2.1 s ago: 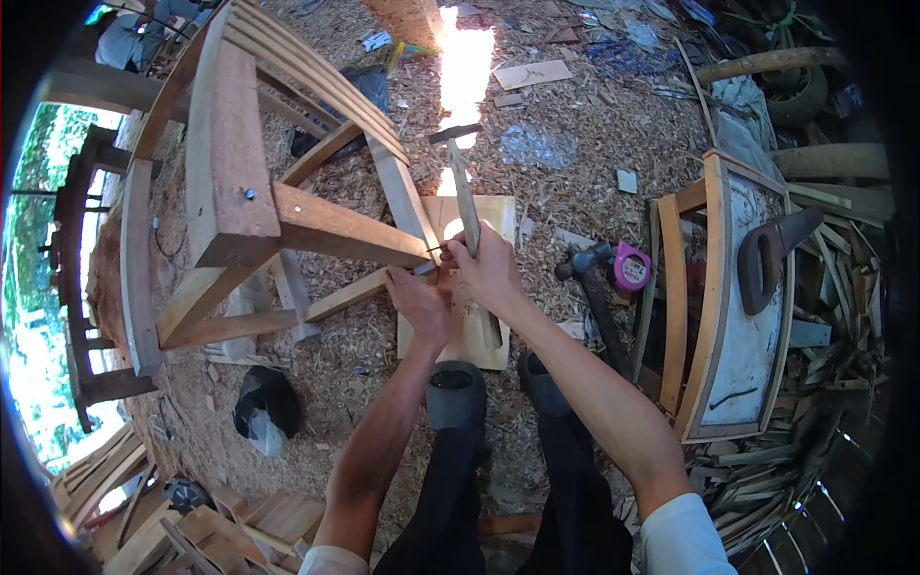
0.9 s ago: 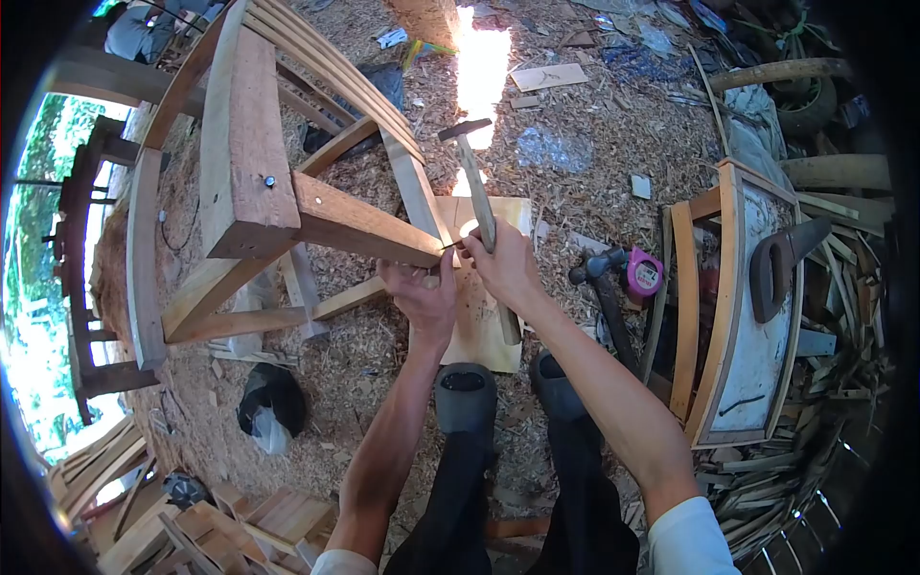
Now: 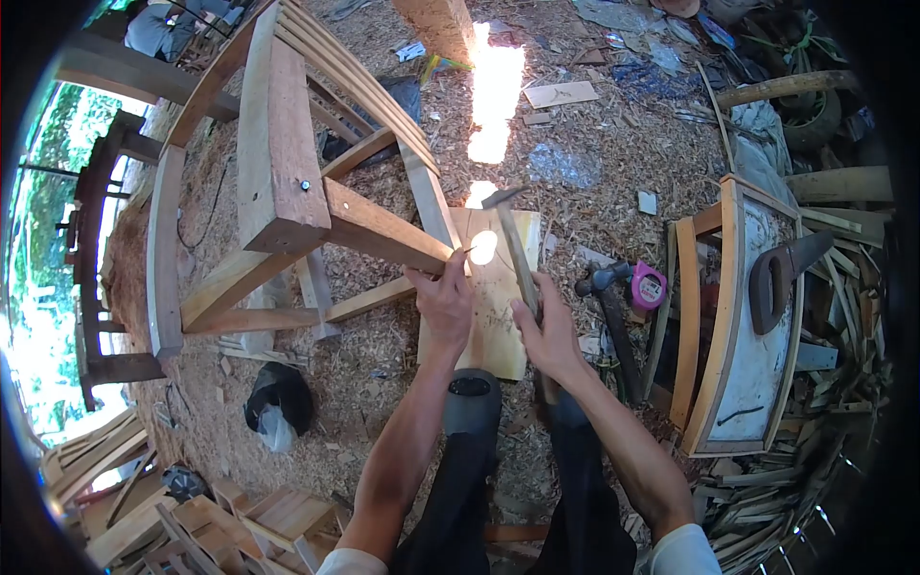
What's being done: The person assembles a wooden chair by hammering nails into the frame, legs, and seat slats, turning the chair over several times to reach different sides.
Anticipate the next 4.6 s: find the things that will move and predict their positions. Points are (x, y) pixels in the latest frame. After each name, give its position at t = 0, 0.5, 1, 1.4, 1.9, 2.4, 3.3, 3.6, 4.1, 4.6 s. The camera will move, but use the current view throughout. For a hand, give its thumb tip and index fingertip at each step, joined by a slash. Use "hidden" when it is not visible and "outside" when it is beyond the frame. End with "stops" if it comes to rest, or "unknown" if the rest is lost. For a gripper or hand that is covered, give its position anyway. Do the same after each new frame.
small hammer with light wooden handle: (520, 266) (520, 290) (513, 289) (519, 288) (524, 285) (519, 287) (533, 293) (536, 278) (520, 289) (609, 288)
left hand: (457, 263)/(459, 248) (459, 261)/(460, 251) (457, 262)/(455, 251) (457, 261)/(455, 250) (457, 260)/(456, 248) (456, 260)/(455, 248) (457, 261)/(454, 249) (457, 259)/(454, 248) (461, 256)/(436, 243) (481, 285)/(453, 283)
right hand: (515, 302)/(517, 294) (522, 324)/(527, 329) (513, 323)/(521, 328) (513, 322)/(520, 326) (523, 319)/(532, 319) (522, 323)/(532, 323) (522, 322)/(529, 319) (528, 311)/(534, 311) (519, 316)/(524, 308) (596, 314)/(612, 307)

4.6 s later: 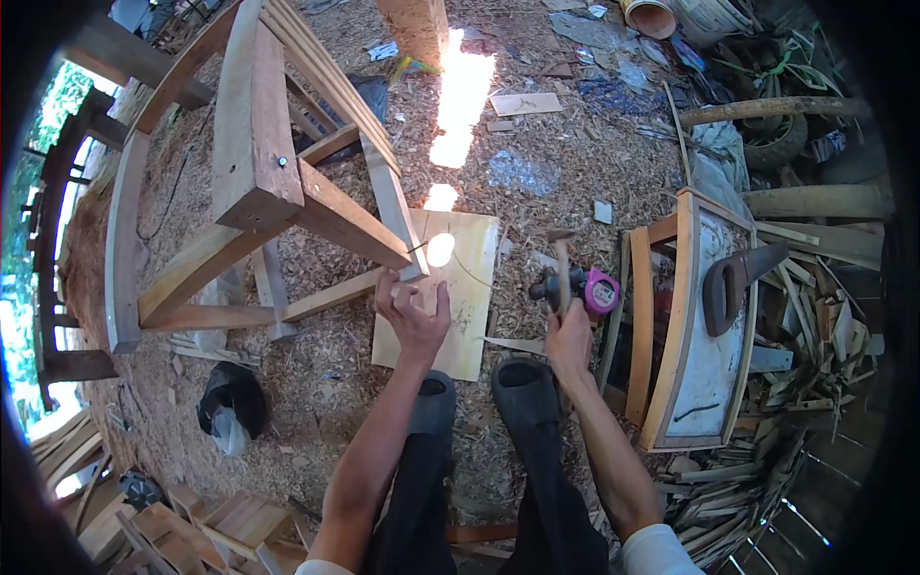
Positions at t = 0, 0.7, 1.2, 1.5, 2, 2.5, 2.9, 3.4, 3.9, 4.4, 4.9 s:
small hammer with light wooden handle: (563, 292) (579, 299) (551, 287) (494, 292) (483, 304) (483, 307) (478, 301) (482, 288) (470, 299) (478, 287) (469, 287)
dark ball-peen hammer: (563, 310) (555, 312) (534, 314) stops
left hand: (439, 286)/(412, 282) (510, 301)/(507, 285) (513, 299)/(514, 287) (447, 299)/(402, 288) (428, 266)/(397, 250) (426, 265)/(399, 250) (430, 253)/(396, 246) (422, 246)/(398, 245) (426, 244)/(402, 253) (417, 242)/(400, 255) (418, 242)/(398, 253)
right hand: (551, 316)/(567, 310) (554, 321)/(574, 308) (538, 297)/(551, 294) (487, 312)/(487, 308) (472, 312)/(472, 320) (477, 301)/(469, 311) (469, 305)/(472, 317) (472, 310)/(477, 310) (468, 319)/(476, 320) (473, 311)/(484, 310) (472, 308)/(483, 307)

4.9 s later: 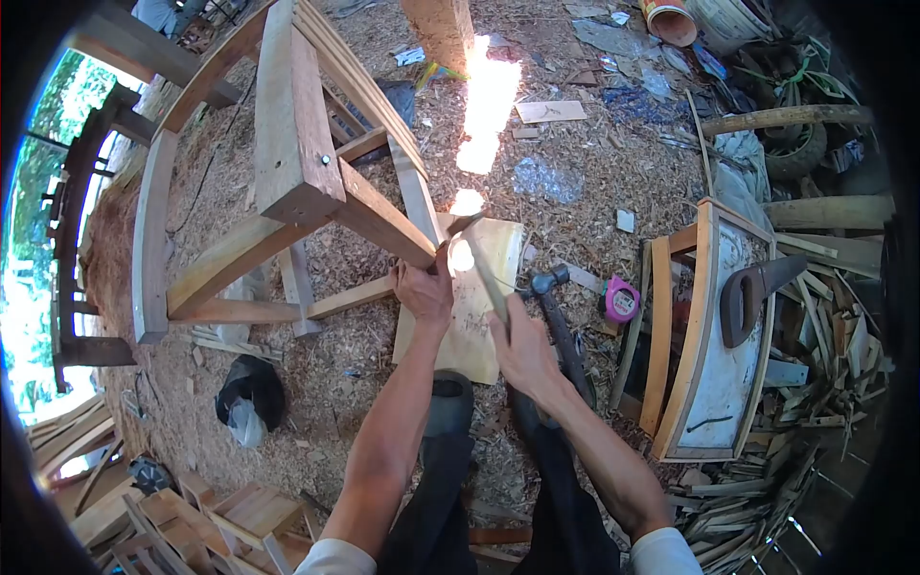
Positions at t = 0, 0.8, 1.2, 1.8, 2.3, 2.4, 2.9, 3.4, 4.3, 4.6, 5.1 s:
small hammer with light wooden handle: (492, 290) (483, 292) (503, 272) (517, 280) (489, 296) (491, 297) (492, 294) (492, 297) (491, 299) (487, 299) (548, 260)
left hand: (443, 245)/(423, 255) (444, 246)/(424, 255) (444, 243)/(421, 251) (453, 276)/(427, 253) stops
right hand: (494, 311)/(504, 311) (492, 316)/(504, 314) (496, 305)/(510, 304) (510, 304)/(518, 310) (483, 316)/(495, 323) (485, 318)/(497, 325) (489, 321)/(500, 325) (494, 318)/(505, 322) (493, 324)/(505, 325) (488, 326)/(501, 327) (527, 286)/(533, 293)

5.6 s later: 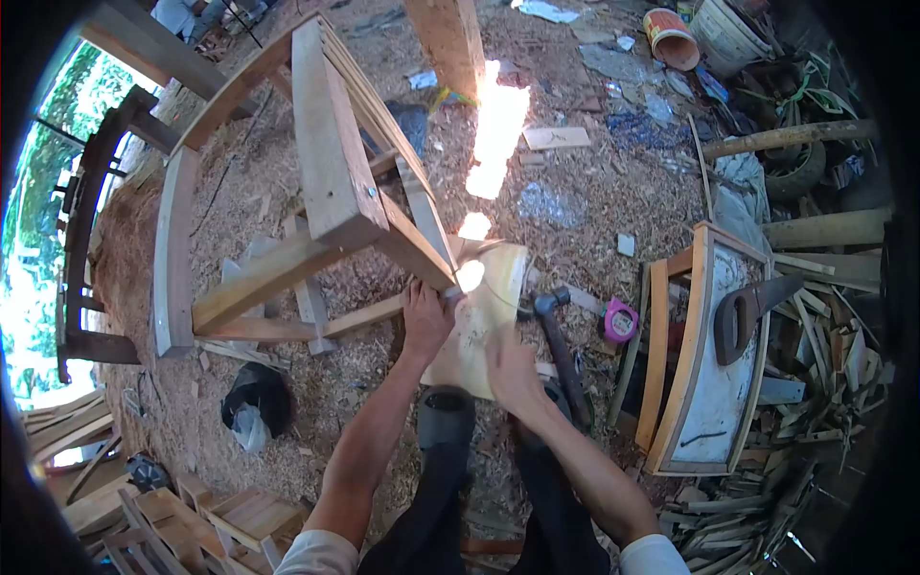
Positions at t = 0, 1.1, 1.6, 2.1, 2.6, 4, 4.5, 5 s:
small hammer with light wooden handle: (500, 309) (518, 296) (524, 298) (498, 309) (531, 299) (544, 291) (545, 293) (516, 300)
wooden chair frame: (331, 203) (331, 202) (325, 196) (328, 198) (330, 198) (325, 209) (311, 206) (325, 216)
right hand: (489, 337)/(501, 338) (510, 322)/(517, 326) (501, 330)/(511, 332) (498, 333)/(506, 333) (514, 322)/(519, 327) (524, 318)/(529, 317) (536, 317)/(536, 317) (513, 326)/(511, 326)

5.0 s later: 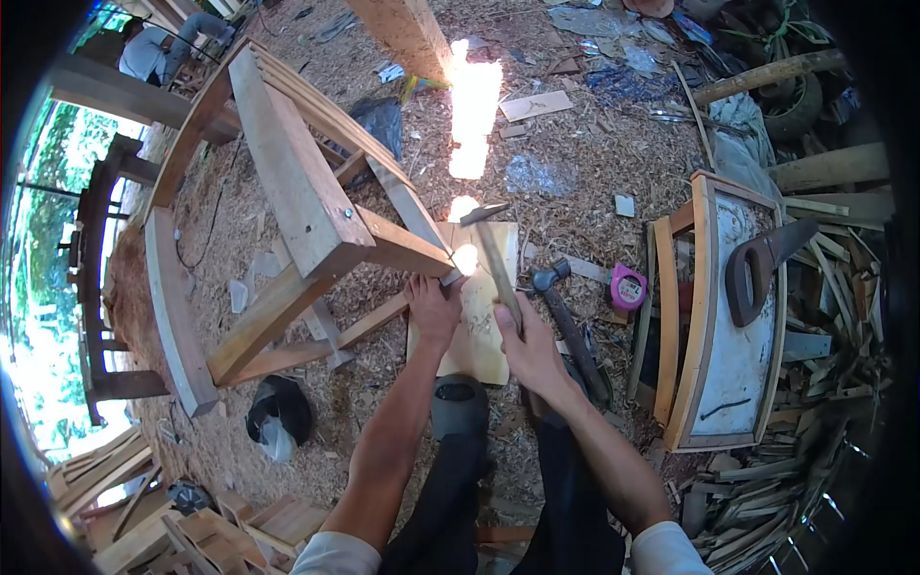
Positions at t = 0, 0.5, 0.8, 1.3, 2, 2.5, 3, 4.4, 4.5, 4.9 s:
small hammer with light wooden handle: (502, 282) (493, 300) (483, 302) (505, 282) (511, 284) (543, 267) (491, 300) (486, 305) (493, 296) (504, 296)
right hand: (501, 310)/(502, 310) (496, 328)/(509, 334) (492, 322)/(503, 325) (505, 319)/(511, 325) (510, 317)/(519, 317) (521, 299)/(525, 294) (500, 325)/(506, 323) (490, 326)/(498, 319) (496, 325)/(505, 324) (508, 325)/(517, 327)

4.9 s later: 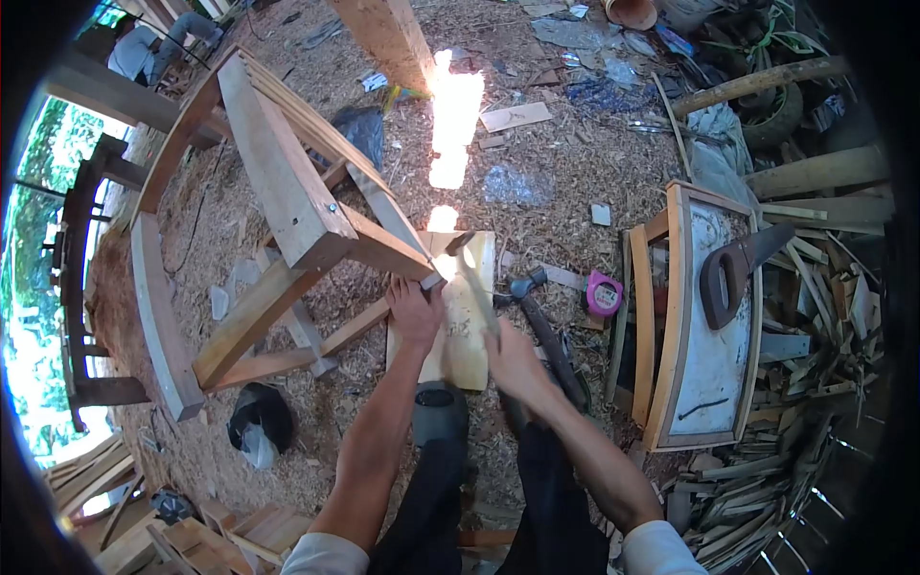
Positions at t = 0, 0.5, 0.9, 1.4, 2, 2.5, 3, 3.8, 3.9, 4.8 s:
small hammer with light wooden handle: (482, 303) (485, 286) (505, 278) (469, 310) (476, 279) (463, 304) (496, 275) (515, 268) (522, 265) (498, 271)
wooden chair frame: (292, 223) (293, 224) (291, 224) (289, 224) (285, 221) (290, 220) (288, 223) (272, 218) (272, 216) (282, 231)
right hand: (486, 331)/(495, 333) (478, 320)/(486, 316) (477, 318)/(484, 321) (475, 337)/(481, 336) (478, 326)/(489, 324) (472, 329)/(485, 330) (485, 306)/(493, 308) (506, 297)/(507, 300) (515, 295)/(515, 297) (481, 308)/(483, 311)

